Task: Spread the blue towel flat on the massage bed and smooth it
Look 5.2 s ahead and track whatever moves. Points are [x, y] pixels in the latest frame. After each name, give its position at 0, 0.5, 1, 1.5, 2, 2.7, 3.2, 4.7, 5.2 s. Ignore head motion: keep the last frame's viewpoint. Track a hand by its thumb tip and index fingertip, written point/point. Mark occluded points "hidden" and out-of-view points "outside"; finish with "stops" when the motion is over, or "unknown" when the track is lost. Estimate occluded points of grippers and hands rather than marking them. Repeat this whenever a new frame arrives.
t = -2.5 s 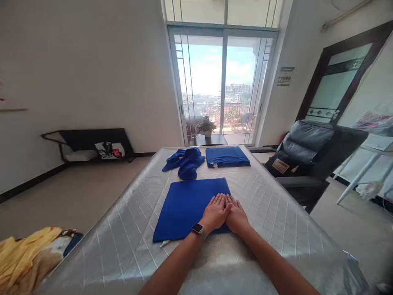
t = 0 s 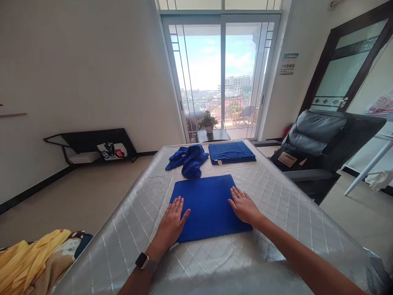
left hand: [189, 212]/[184, 199] [230, 182]/[227, 177] [208, 185]/[203, 179] [186, 188]/[180, 182] [186, 186]/[179, 180] [217, 189]/[213, 182] [188, 193]/[180, 186] [231, 204]/[227, 191] [188, 216]/[182, 201]
right hand: [228, 200]/[230, 190] [224, 184]/[224, 176] [223, 183]/[226, 175] [224, 181]/[224, 174] [222, 186]/[224, 178] [224, 186]/[225, 179] [223, 186]/[225, 179] [226, 197]/[226, 187] [225, 196]/[227, 186]

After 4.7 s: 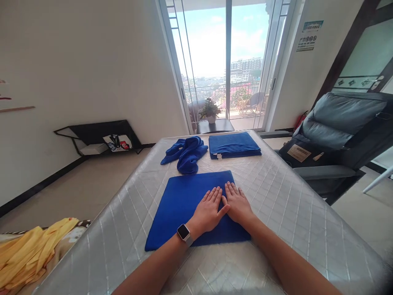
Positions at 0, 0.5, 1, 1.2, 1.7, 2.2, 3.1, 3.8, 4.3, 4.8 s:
left hand: [228, 206]/[224, 190] [178, 216]/[174, 199] [179, 218]/[173, 201] [177, 218]/[174, 201] [237, 239]/[235, 210] [174, 238]/[170, 214] [170, 241]/[162, 218] [232, 209]/[229, 189] [187, 196]/[182, 185] [176, 194]/[171, 186]
right hand: [223, 197]/[224, 185] [222, 196]/[225, 184] [225, 209]/[227, 195] [223, 226]/[229, 207] [227, 230]/[227, 211] [226, 229]/[229, 210] [218, 198]/[223, 185] [225, 201]/[222, 189] [222, 196]/[226, 185] [226, 188]/[229, 178]

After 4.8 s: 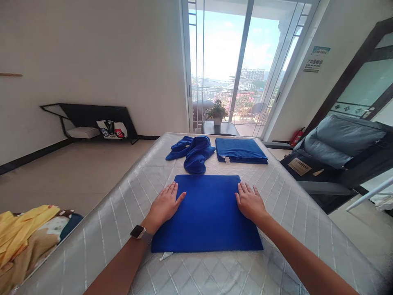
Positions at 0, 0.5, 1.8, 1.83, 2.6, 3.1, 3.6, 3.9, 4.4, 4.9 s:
left hand: [185, 195]/[178, 185] [173, 193]/[179, 183] [214, 185]/[208, 176] [211, 184]/[205, 176] [185, 182]/[180, 175] [181, 180]/[180, 176] [180, 179]/[180, 175] [180, 179]/[180, 175] [182, 178]/[184, 173] [243, 186]/[245, 181]
right hand: [236, 194]/[238, 184] [233, 185]/[236, 176] unknown

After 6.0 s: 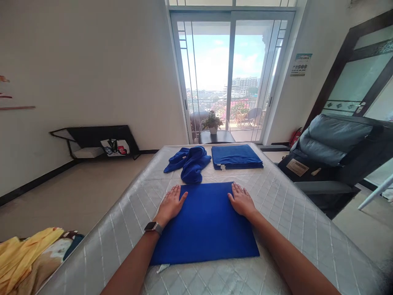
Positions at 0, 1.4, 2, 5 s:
blue towel: [206, 220] [211, 218] [206, 220] [226, 224]
left hand: [186, 194]/[181, 187] [230, 208]/[226, 195] [184, 215]/[178, 202] outside
right hand: [229, 193]/[233, 184] [230, 203]/[234, 191] [230, 202]/[234, 191] [233, 214]/[237, 201]

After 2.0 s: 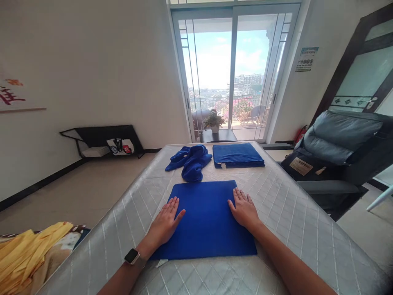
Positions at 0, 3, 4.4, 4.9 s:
blue towel: [204, 217] [216, 221] [205, 217] [202, 219]
left hand: [183, 213]/[178, 199] outside [173, 253]/[165, 229] [217, 262]/[211, 228]
right hand: [229, 200]/[234, 190] [231, 212]/[236, 199] [234, 212]/[236, 198] [239, 252]/[242, 230]

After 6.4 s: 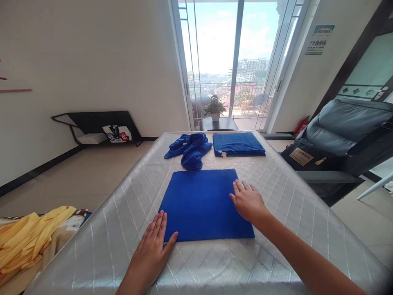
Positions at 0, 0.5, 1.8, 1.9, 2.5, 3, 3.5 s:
left hand: [176, 235]/[165, 213] [223, 223]/[222, 199] [178, 194]/[171, 184] [178, 195]/[171, 185] [190, 194]/[187, 192] [236, 178]/[234, 171] [189, 179]/[184, 172]
right hand: [231, 194]/[234, 183] [229, 194]/[234, 183] [229, 183]/[232, 174] [227, 179]/[230, 171] stops

